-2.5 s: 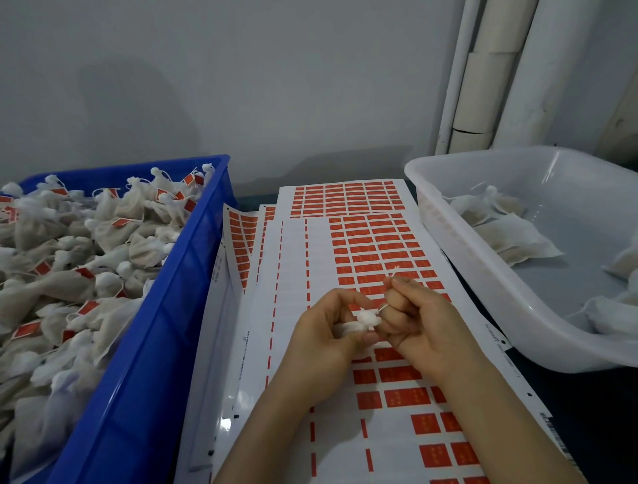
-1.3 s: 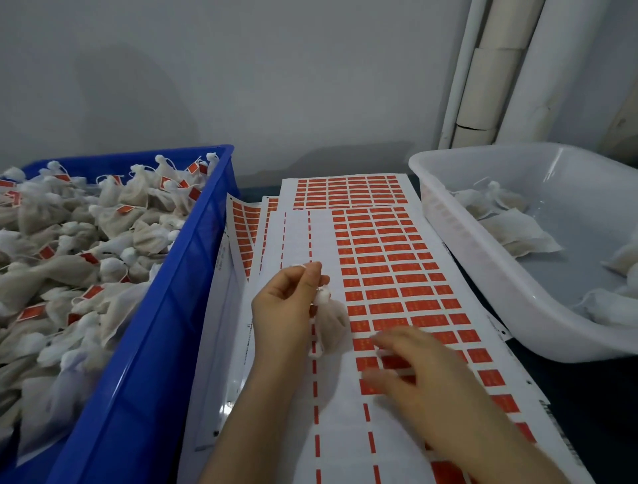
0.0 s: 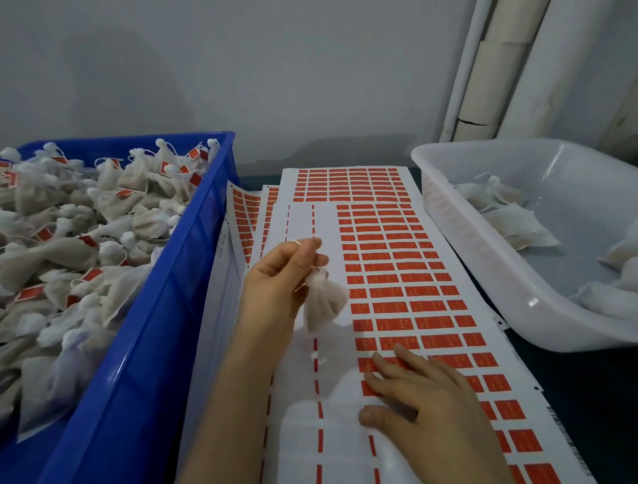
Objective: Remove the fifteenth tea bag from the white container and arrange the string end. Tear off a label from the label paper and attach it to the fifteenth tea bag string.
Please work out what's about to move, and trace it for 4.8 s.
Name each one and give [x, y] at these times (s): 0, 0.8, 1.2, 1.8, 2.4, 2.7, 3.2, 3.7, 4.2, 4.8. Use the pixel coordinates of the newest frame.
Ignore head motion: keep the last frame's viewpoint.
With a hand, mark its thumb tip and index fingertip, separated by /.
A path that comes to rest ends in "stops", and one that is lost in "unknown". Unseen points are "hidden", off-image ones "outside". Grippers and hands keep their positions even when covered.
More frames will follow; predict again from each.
white drawstring tea bag: [323, 301] [339, 320] [342, 315] [345, 324] [349, 327] [348, 325] [347, 323] [351, 324] [354, 327] [355, 333]
red paper label: [370, 388] [370, 388] [370, 388] [381, 374] [416, 267] [386, 216] [372, 243] [367, 251] [358, 263] [359, 263]
left hand: [314, 247]/[329, 244] [347, 266]/[358, 272] [340, 263]/[353, 269] [355, 274]/[366, 281] [350, 270]/[364, 258] [345, 262]/[354, 261] [332, 250]/[344, 246] [348, 261]/[354, 255] [355, 261]/[364, 256] [349, 260]/[363, 255]
right hand: [345, 400]/[347, 349] [346, 411]/[350, 396] [356, 393]/[350, 365] [375, 360]/[375, 361] [438, 247]/[421, 250] [388, 220]/[396, 207] [392, 241]/[372, 230] [375, 257]/[368, 231] [363, 265]/[362, 236] [358, 259]/[365, 238]

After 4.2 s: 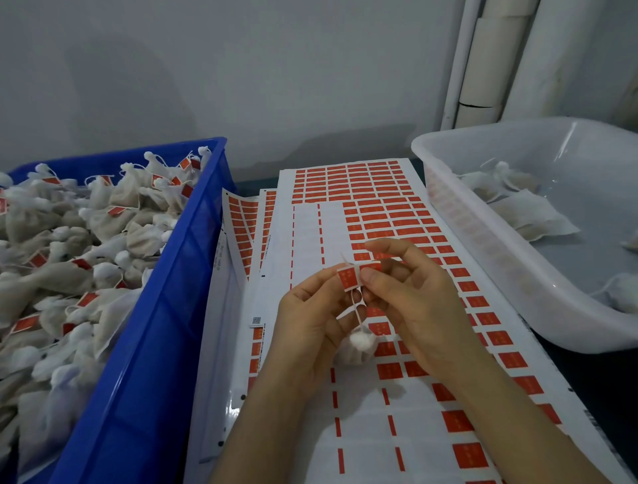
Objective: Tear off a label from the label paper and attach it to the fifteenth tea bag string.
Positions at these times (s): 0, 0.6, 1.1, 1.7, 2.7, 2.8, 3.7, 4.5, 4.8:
white drawstring tea bag: [359, 344] [361, 349] [359, 360] [357, 365] [365, 357] [366, 357] [352, 349] stops
red paper label: [358, 275] [359, 275] [362, 281] [370, 286] [376, 273] [375, 273] [355, 266] [353, 275] [352, 272]
left hand: [355, 272]/[365, 264] [349, 271]/[364, 262] [366, 278]/[374, 277] [375, 285]/[385, 285] [377, 286]/[369, 258] [376, 287]/[371, 258] [344, 268]/[352, 266] [342, 268]/[354, 276] [346, 269]/[349, 264]
right hand: [364, 276]/[361, 242] [359, 268]/[364, 244] [382, 247]/[367, 244] [374, 260]/[372, 272] [382, 253]/[379, 265] [380, 256]/[377, 264] [355, 268]/[365, 248] [359, 268]/[361, 269] [356, 273]/[355, 272]

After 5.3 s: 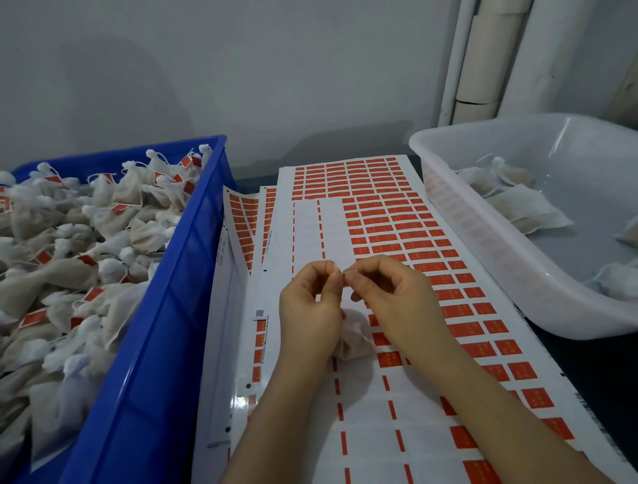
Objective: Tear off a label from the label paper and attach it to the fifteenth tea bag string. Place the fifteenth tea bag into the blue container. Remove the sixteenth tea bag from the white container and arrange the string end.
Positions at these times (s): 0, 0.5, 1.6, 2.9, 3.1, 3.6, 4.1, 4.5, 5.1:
white drawstring tea bag: [354, 337] [355, 333] [362, 281] [114, 285] stops
red paper label: [342, 273] [349, 275] hidden [91, 291] stops
white drawstring tea bag: [528, 207] [528, 207] [528, 207] [528, 207] [528, 207] [513, 205] [501, 205] [505, 208] [491, 182]
left hand: [336, 266]/[344, 266] [335, 263]/[343, 265] [368, 272]/[356, 259] [274, 212]/[246, 175] [370, 285]/[349, 258] [377, 291]/[348, 258] stops
right hand: [344, 273]/[347, 275] [354, 263]/[346, 268] [355, 263]/[347, 264] [369, 259]/[355, 259] [391, 244]/[379, 252] [474, 159]/[456, 162] [490, 219]/[514, 208] [523, 210]/[542, 202] [495, 183]/[497, 209]

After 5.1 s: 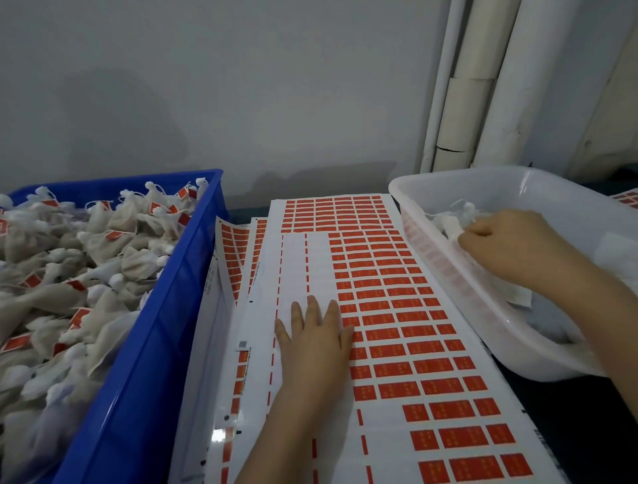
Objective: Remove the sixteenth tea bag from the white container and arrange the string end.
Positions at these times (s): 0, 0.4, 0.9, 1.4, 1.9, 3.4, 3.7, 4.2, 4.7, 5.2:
white drawstring tea bag: [456, 232] [481, 262] [447, 207] [347, 312] [339, 313] [347, 327] [353, 319] [334, 312] [340, 319] [323, 321]
left hand: [356, 322]/[332, 291] [357, 324]/[332, 293] [350, 307]/[328, 283] [358, 288]/[348, 288] [349, 290]/[341, 289] [372, 299]/[379, 309] [372, 310]/[369, 306] [346, 299]/[339, 286] [335, 282]/[354, 320] [327, 299]/[324, 303]
right hand: [461, 231]/[463, 255] [472, 256]/[476, 265] [451, 151]/[450, 157] [352, 275]/[351, 273] [361, 286]/[362, 289] [399, 267]/[391, 276] [402, 265]/[395, 272] [350, 302]/[354, 302] [340, 311]/[344, 317] [334, 325]/[333, 325]

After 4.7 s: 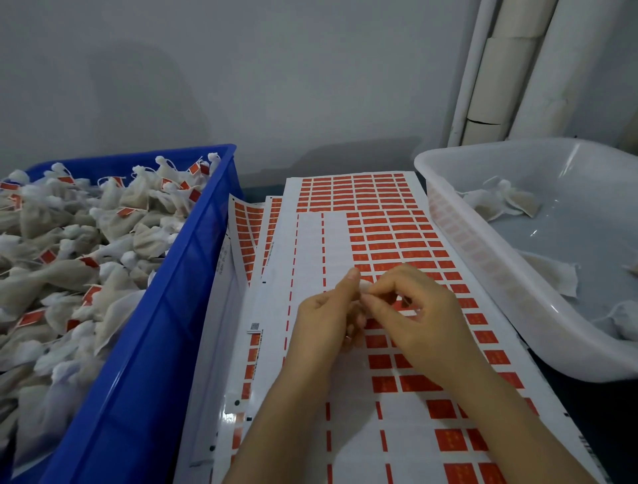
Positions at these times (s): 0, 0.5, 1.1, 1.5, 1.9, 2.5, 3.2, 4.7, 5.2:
white drawstring tea bag: [359, 304] [339, 305] [354, 316] [356, 308] [353, 308] [352, 305] [360, 324] [365, 345] [373, 340]
left hand: [353, 264]/[374, 306] [344, 282]/[341, 286] [351, 281]/[355, 269] [347, 279]/[354, 284] [344, 275]/[347, 286] [348, 273]/[358, 270] [357, 276]/[364, 290] [371, 284]/[388, 288] [350, 262]/[384, 276]
right hand: [359, 295]/[363, 303] [352, 310]/[350, 310] [354, 305]/[358, 310] [364, 303]/[372, 309] [364, 305]/[369, 309] [362, 299]/[357, 287] [373, 282]/[367, 273] [374, 280]/[366, 276] [399, 264]/[384, 278]

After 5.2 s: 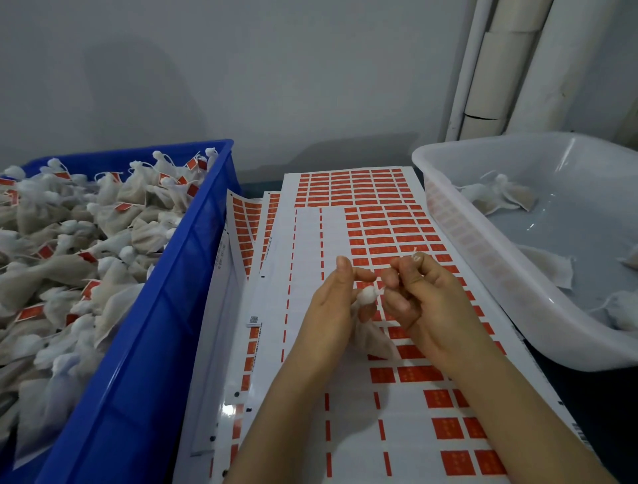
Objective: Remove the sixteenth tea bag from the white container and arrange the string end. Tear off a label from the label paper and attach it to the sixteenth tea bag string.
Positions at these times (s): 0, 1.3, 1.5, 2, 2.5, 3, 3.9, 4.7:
white drawstring tea bag: [371, 331] [353, 324] [351, 320] [343, 317] [345, 318] [346, 321] [352, 329] [358, 332]
red paper label: [396, 374] [396, 374] [396, 374] [396, 374] [396, 374] [375, 386] [437, 332] [368, 250]
left hand: [348, 254]/[382, 269] [340, 255]/[355, 264] [339, 254]/[356, 265] [330, 249]/[347, 259] [331, 251]/[349, 258] [336, 253]/[352, 259] [348, 258]/[357, 251] [340, 251]/[348, 254]
right hand: [397, 257]/[381, 270] [371, 278]/[366, 264] [374, 300]/[367, 287] [369, 396]/[371, 329] [366, 404]/[363, 355] [370, 408]/[370, 394] [457, 326]/[442, 347] [375, 251]/[362, 235]

